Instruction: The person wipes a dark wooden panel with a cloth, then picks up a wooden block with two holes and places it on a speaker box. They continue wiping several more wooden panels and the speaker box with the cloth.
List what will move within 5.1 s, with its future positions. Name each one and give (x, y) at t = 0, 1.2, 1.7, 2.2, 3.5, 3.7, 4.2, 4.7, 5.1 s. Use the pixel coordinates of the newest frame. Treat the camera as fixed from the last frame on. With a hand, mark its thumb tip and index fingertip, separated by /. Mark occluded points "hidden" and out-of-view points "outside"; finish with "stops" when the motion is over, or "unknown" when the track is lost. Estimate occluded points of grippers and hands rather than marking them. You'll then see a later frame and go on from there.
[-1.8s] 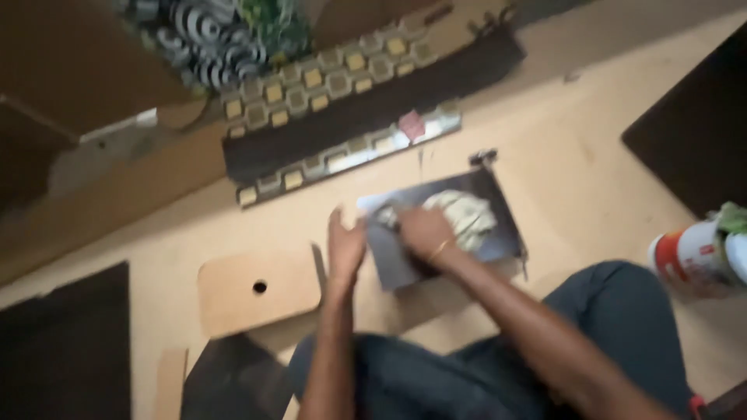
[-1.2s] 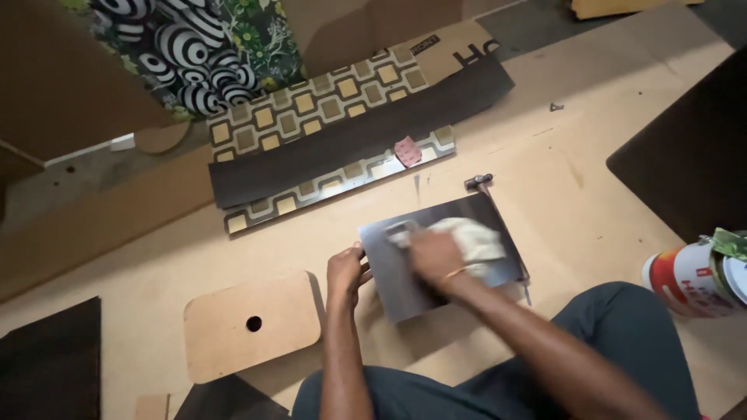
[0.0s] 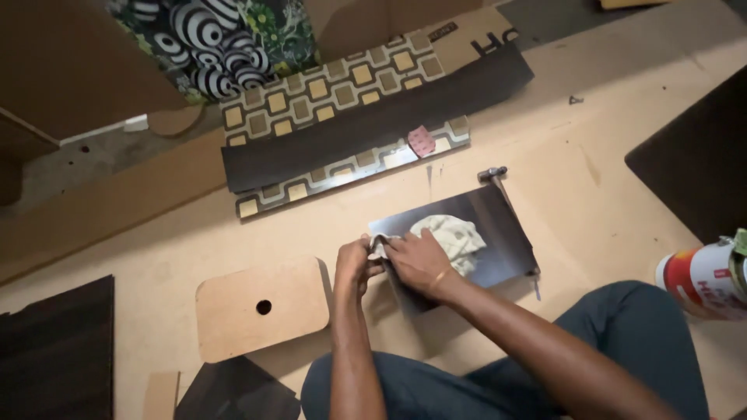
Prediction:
off-white cloth rag: (452, 241) (517, 230) (518, 233) (533, 280) (543, 306) (487, 338) (488, 334) (520, 238) (457, 252)
small two-hole speaker box with dark laminate panel: (455, 249) (434, 239) (437, 244) (445, 245) (445, 251) (450, 253) (447, 253) (430, 258) (439, 261)
left hand: (367, 237)/(378, 245) (401, 243)/(379, 218) (441, 246)/(424, 218) (441, 245)/(423, 218) (385, 256)/(349, 239) (392, 276)/(392, 284) (389, 278)/(394, 282) (380, 279)/(381, 282) (379, 286)/(380, 289)
right hand: (401, 272)/(395, 261) (455, 223)/(455, 222) (462, 224)/(462, 221) (476, 240)/(474, 243) (477, 300)/(476, 292) (444, 319)/(445, 317) (449, 327)/(450, 331) (437, 245)/(445, 241) (397, 281)/(393, 273)

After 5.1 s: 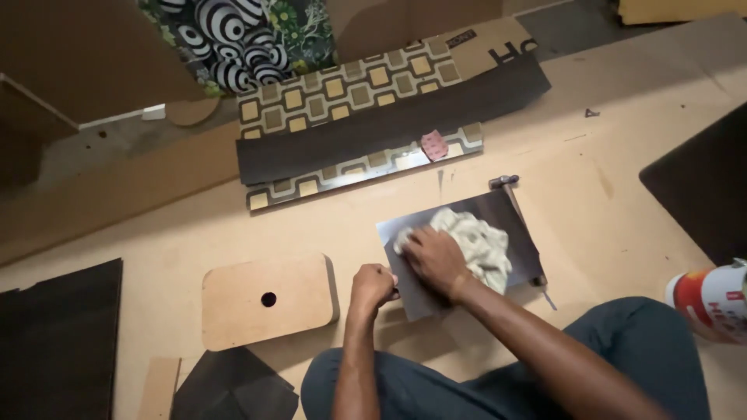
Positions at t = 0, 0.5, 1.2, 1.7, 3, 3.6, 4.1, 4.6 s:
off-white cloth rag: (476, 245) (463, 253) (477, 285) (477, 271) (596, 313) (462, 253) (434, 286) (443, 276)
small two-hole speaker box with dark laminate panel: (455, 253) (454, 244) (457, 244) (458, 235) (458, 243) (451, 240) (457, 236) (457, 241)
left hand: (392, 274)/(394, 278) (386, 269)/(392, 273) (384, 263)/(393, 266) (375, 255)/(389, 262) (390, 246)/(389, 242) (387, 245)/(394, 243) (384, 247)/(393, 244) (373, 241)/(391, 246)
right hand: (413, 271)/(410, 262) (400, 276)/(399, 269) (411, 298)/(404, 289) (405, 286)/(407, 282) (526, 291)/(531, 285) (435, 242)/(450, 219) (406, 259)/(407, 251) (409, 275)/(395, 257)

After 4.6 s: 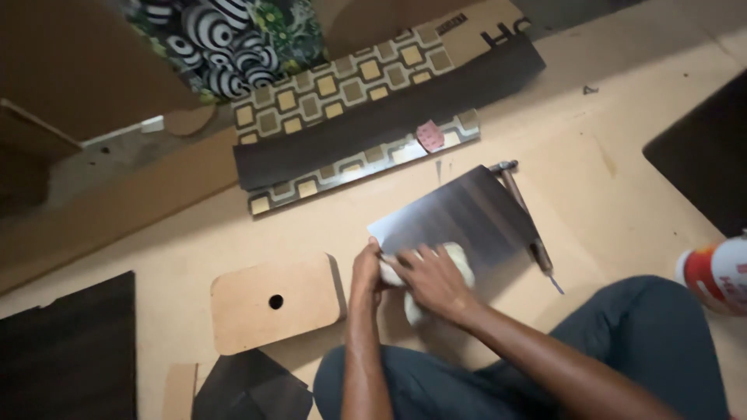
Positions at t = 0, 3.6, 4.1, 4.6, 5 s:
off-white cloth rag: (441, 273) (455, 250) (439, 275) (426, 289) (436, 273)
left hand: (371, 240)/(390, 244) (95, 77)/(80, 109) (375, 241)/(381, 259) (357, 234)/(377, 243) (356, 231)/(377, 243)
right hand: (407, 273)/(392, 255) (430, 242)/(423, 218) (416, 280)/(400, 257) (432, 301)/(402, 279) (417, 285)/(391, 264)

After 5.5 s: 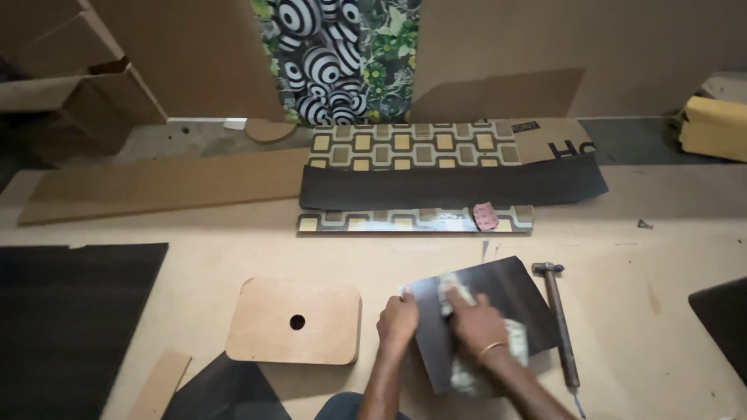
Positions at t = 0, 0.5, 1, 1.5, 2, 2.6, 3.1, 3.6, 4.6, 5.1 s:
off-white cloth rag: (484, 350) (499, 347) (513, 328) (519, 338) (546, 362) (518, 365) (483, 366) (492, 368) (466, 365) (459, 375)
small two-hole speaker box with dark laminate panel: (481, 321) (481, 321) (478, 310) (488, 305) (489, 304) (481, 318) (478, 320) stops
left hand: (406, 287)/(405, 305) (418, 300)/(391, 306) (463, 312)/(452, 280) (463, 312)/(453, 281) (464, 311)/(453, 280) (430, 310)/(407, 300) (432, 305)/(423, 299) (404, 280)/(412, 295) (391, 277)/(409, 300) (388, 278)/(407, 297)
right hand: (462, 314)/(448, 287) (469, 312)/(458, 287) (495, 293)/(488, 277) (509, 311)/(509, 290) (523, 332)/(523, 306) (505, 390)/(506, 359) (484, 397)/(488, 359) (480, 326)/(485, 313) (433, 336)/(425, 327) (429, 348)/(423, 333)

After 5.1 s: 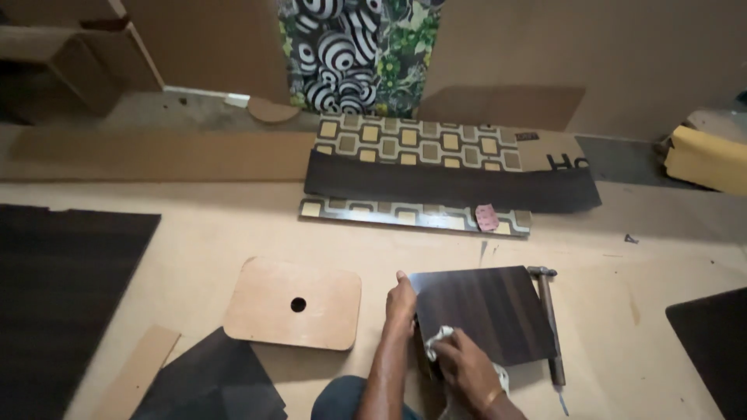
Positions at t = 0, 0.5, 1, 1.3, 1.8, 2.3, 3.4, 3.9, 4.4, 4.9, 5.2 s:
off-white cloth rag: (467, 373) (504, 345) (504, 340) (453, 356) (511, 397) (520, 368) (485, 349) (473, 348) (462, 347) (453, 347) (509, 367)
small two-hole speaker box with dark laminate panel: (482, 317) (477, 325) (470, 319) (487, 321) (476, 318) (476, 316) hidden hidden (477, 315) (477, 322) (469, 328)
left hand: (399, 274)/(413, 295) (424, 290)/(417, 301) (419, 291)/(413, 304) (421, 290)/(415, 301) (419, 283)/(411, 297) (411, 277)/(419, 301) unknown
right hand: (439, 345)/(433, 330) (496, 289)/(496, 285) (490, 288)/(492, 284) (450, 297)/(452, 296) (514, 340)/(514, 336) (512, 317)/(514, 314) (408, 326)/(410, 316) unknown

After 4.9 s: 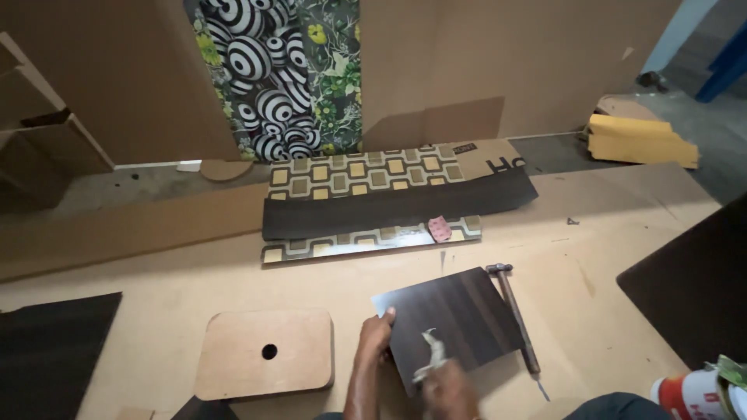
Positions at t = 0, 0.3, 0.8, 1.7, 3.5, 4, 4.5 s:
off-white cloth rag: (432, 356) (483, 363) (436, 366) outside hidden (504, 348) (558, 360)
small two-hole speaker box with dark laminate panel: (449, 327) (442, 334) (456, 332) (451, 331) (498, 320) (434, 300) (433, 303)
hammer: (516, 315) (516, 315) (516, 315) (516, 315) (516, 315) (519, 298) (627, 328)
left hand: (393, 307)/(397, 317) (393, 309)/(393, 323) (374, 296)/(395, 320) (379, 307)/(385, 321) (515, 339)/(499, 328) (439, 323)/(422, 304) (429, 331)/(425, 314)
right hand: (440, 369)/(446, 368) (466, 305)/(472, 303) (418, 311)/(416, 308) (506, 404)/(520, 397) unknown

